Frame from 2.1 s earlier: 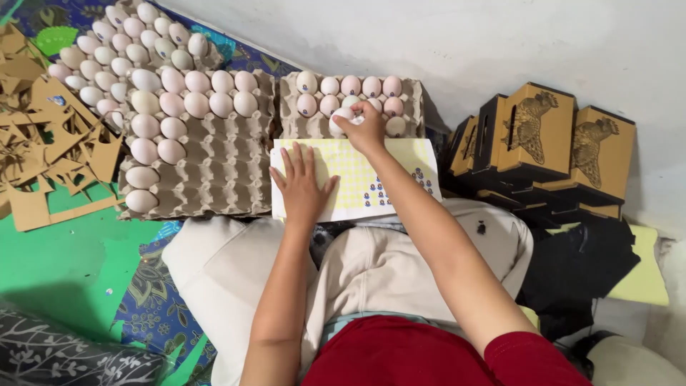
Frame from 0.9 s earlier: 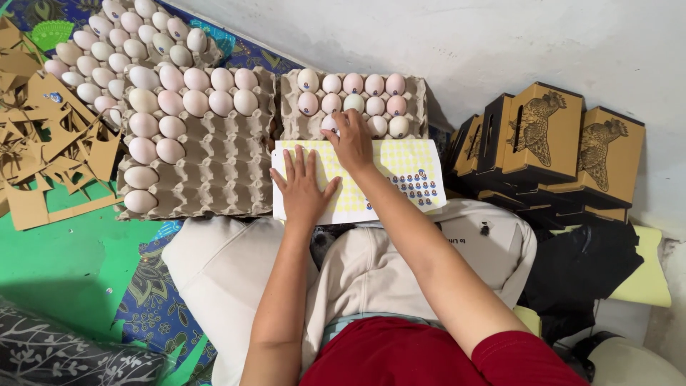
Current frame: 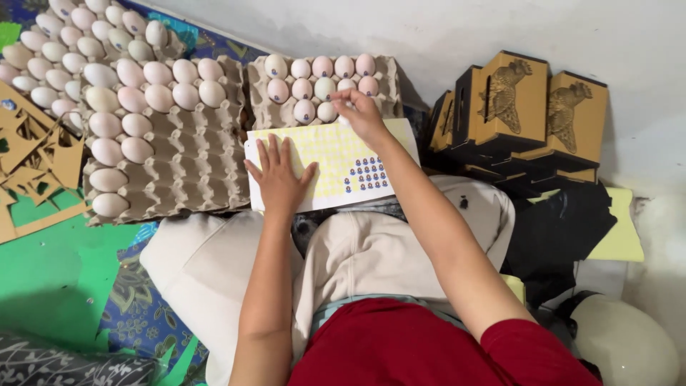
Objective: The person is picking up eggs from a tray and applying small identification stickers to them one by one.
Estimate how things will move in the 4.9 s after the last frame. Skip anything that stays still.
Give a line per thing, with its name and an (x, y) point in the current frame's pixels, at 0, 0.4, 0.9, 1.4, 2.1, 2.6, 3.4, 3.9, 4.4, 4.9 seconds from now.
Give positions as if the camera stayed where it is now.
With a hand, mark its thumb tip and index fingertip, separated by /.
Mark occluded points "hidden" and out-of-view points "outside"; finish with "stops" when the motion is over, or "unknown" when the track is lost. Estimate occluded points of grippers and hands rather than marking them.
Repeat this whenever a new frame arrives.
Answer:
crumpled white tissue: (345, 109) (371, 153) (364, 159) (357, 166) (351, 171) (350, 171) (350, 171) (362, 167) (328, 174) (320, 179)
small blue sticker: (348, 189) (348, 189) (348, 189) (348, 189) (348, 189) (348, 189) (350, 179) (346, 172) (303, 164) (282, 179)
left hand: (316, 163)/(287, 141) (317, 164)/(288, 141) (338, 180)/(322, 151) (343, 183)/(329, 156) (343, 184)/(330, 157) (343, 185)/(329, 158) (342, 184)/(329, 158) (344, 187)/(331, 159) (285, 156)/(276, 150) (162, 157)/(126, 157)
right hand: (333, 104)/(331, 94) (357, 154)/(354, 148) (348, 180)/(349, 160) (351, 171)/(349, 163) (346, 179)/(344, 172) (346, 179)/(344, 173) (346, 178)/(350, 169) (346, 169)/(349, 167) (319, 150)/(320, 148) (308, 161)/(312, 162)

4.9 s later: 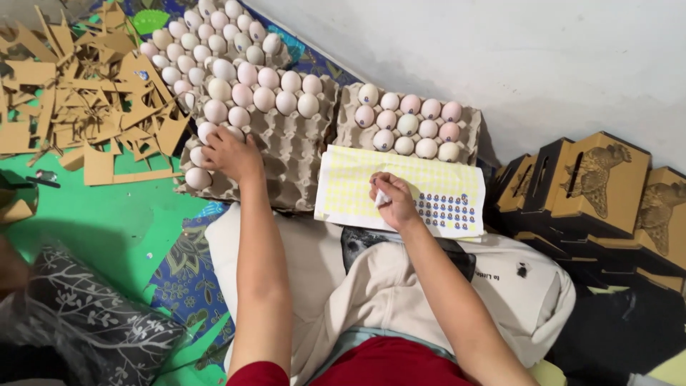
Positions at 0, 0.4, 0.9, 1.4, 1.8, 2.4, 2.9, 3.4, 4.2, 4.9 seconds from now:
white egg: (233, 135) (238, 127) (363, 176) (391, 186) (399, 194) (395, 186) (402, 193) (394, 192) (402, 198) (394, 193)
crumpled white tissue: (382, 197) (382, 197) (399, 196) (429, 183) (439, 187) (443, 183) hidden hidden (434, 189) hidden
small blue sticker: (373, 180) (374, 180) (395, 173) (415, 169) (426, 170) (414, 167) hidden hidden hidden hidden
left hand: (250, 139)/(224, 132) (250, 127)/(226, 119) (354, 163)/(360, 156) (390, 178)/(400, 156) (398, 191)/(408, 161) (377, 167)/(403, 159) (390, 174)/(410, 169) (385, 174)/(402, 166) (392, 181)/(407, 162) (381, 180)/(394, 158)
right hand: (376, 178)/(378, 179) (376, 179)/(379, 179) (396, 172)/(398, 172) (409, 171)/(413, 170) (418, 173)/(423, 175) (449, 183)/(456, 166) (414, 179)/(407, 175) (394, 191)/(390, 191) (421, 173)/(418, 173) (397, 198)/(394, 201)

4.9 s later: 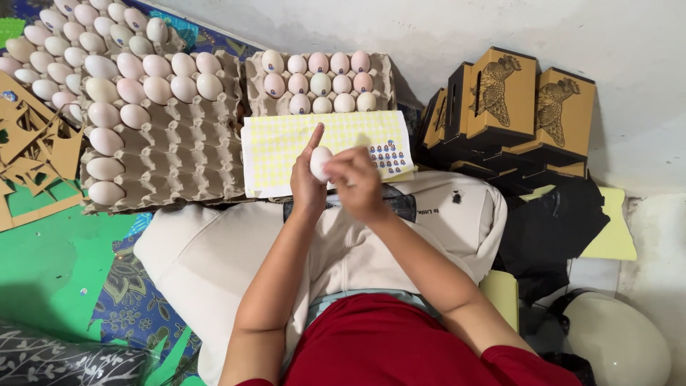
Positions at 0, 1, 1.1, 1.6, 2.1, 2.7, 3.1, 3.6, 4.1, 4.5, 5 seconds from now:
white egg: (322, 163) (331, 168) (329, 169) (332, 171) (331, 171) (334, 175) (339, 182) (349, 183) (353, 183) (354, 179) (356, 177)
crumpled white tissue: hidden (372, 152) (352, 172) (351, 182) (352, 178) (355, 172) (378, 147) (368, 159) (372, 162) (380, 154) (384, 154)
small blue sticker: hidden (338, 125) (335, 126) (339, 127) (336, 127) (345, 132) (351, 133) (354, 133) (359, 135) (359, 137) (364, 142)
left hand: (308, 153)/(315, 126) (322, 150)/(317, 116) (321, 152)/(315, 119) (325, 154)/(317, 117) (323, 155)/(315, 117) (329, 160)/(324, 121) (334, 168)/(326, 119) (343, 169)/(325, 120) (352, 171)/(330, 122) (355, 176)/(336, 127) (352, 167)/(324, 125)
right hand: (324, 168)/(323, 172) (356, 141)/(356, 141) (337, 164)/(341, 164) (329, 175)/(338, 173) (330, 175)/(342, 171) (332, 166)/(341, 166) (377, 135)/(374, 127) (370, 135)/(359, 132) (370, 137)/(362, 135) (361, 142)/(362, 139) (366, 145)/(366, 150)

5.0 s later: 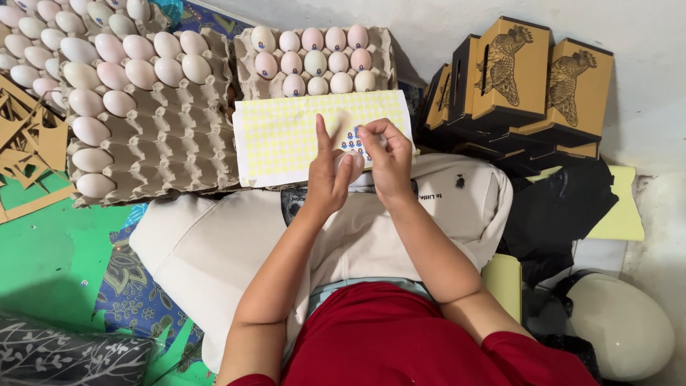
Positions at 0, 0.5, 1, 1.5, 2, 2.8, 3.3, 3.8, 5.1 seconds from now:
white egg: (350, 166) (327, 149) (334, 152) (333, 151) (333, 154) (330, 151) (322, 145) (323, 148) (328, 149)
crumpled white tissue: (379, 142) (365, 152) (368, 155) (368, 152) (363, 145) (358, 145) (357, 159) (359, 154) (361, 146)
small blue sticker: (358, 130) (336, 153) (339, 154) (338, 152) (337, 151) (335, 147) (333, 144) (334, 149) (331, 153)
left hand: (346, 156)/(315, 112) (318, 150)/(324, 124) (335, 160)/(335, 132) (335, 156)/(336, 131) (331, 158)/(331, 131) (328, 167)/(325, 127) (326, 161)/(317, 126) (327, 162)/(321, 129) (330, 155)/(326, 130)
right hand: (360, 132)/(361, 138) (338, 156)/(341, 154) (344, 156)/(344, 155) (340, 154)/(343, 146) (338, 139)/(337, 134) (332, 147)/(335, 130) (335, 147)/(331, 138) (336, 151)/(338, 151) (333, 146)/(340, 139)

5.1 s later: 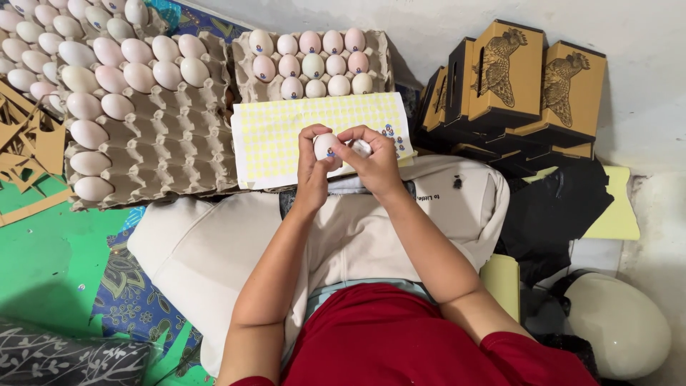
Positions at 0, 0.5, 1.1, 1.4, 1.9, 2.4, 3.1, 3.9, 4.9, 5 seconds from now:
white egg: (327, 150) (327, 148) (335, 153) (338, 156) (334, 154) (326, 151) (324, 149) (292, 134) (268, 93) (269, 93)
crumpled white tissue: (360, 147) (357, 139) (349, 133) (347, 136) (349, 136) (336, 144) (336, 148) (367, 141) stops
small blue sticker: (330, 153) (327, 147) (339, 152) (340, 157) (337, 152) (328, 150) (326, 150) (292, 137) hidden hidden
left hand: (329, 156)/(325, 131) (330, 161)/(323, 128) (330, 166)/(333, 133) (330, 170)/(338, 137) (328, 167)/(334, 134) (323, 165)/(327, 131) (323, 165)/(322, 130) (311, 137)/(288, 115) (276, 103)/(266, 81) (274, 103)/(266, 82)
right hand: (332, 146)/(339, 140) (355, 149)/(351, 127) (341, 136)/(339, 131) (342, 136)/(341, 134) (345, 136)/(347, 132) (334, 144)/(329, 141) (336, 148)/(329, 149) (363, 137)/(359, 138) (363, 146)/(362, 139) (363, 146)/(362, 139)

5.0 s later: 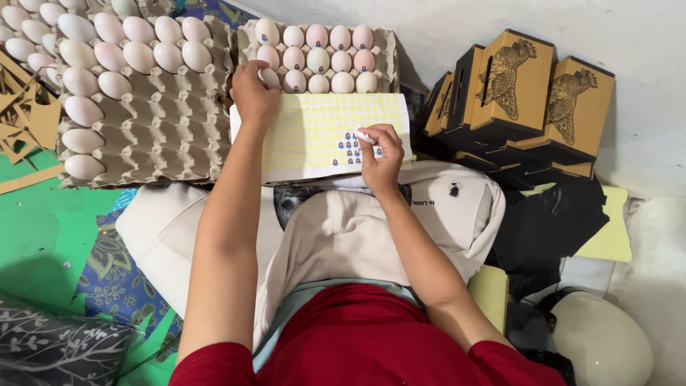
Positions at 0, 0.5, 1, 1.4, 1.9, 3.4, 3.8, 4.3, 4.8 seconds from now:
crumpled white tissue: (364, 136) (381, 128) (404, 123) (409, 129) (399, 125) (372, 135) (368, 142) (365, 142) (379, 135)
small blue sticker: (385, 126) (385, 126) (385, 126) (385, 126) (385, 126) (347, 127) (340, 127) (332, 131) (325, 126)
left hand: (274, 89)/(267, 67) (275, 85)/(256, 56) (345, 128)/(332, 103) (338, 134)/(326, 102) (334, 136)/(323, 107) (343, 132)/(345, 134) (338, 129)/(341, 131) (329, 128)/(331, 131) (321, 121)/(326, 126)
right hand: (360, 139)/(359, 131) (377, 129)/(379, 124) (409, 114)/(401, 103) (389, 131)/(401, 128) (387, 127)/(391, 119) (354, 124)/(348, 126) (343, 132)/(344, 131) (342, 134)/(344, 140) (363, 121)/(358, 145)

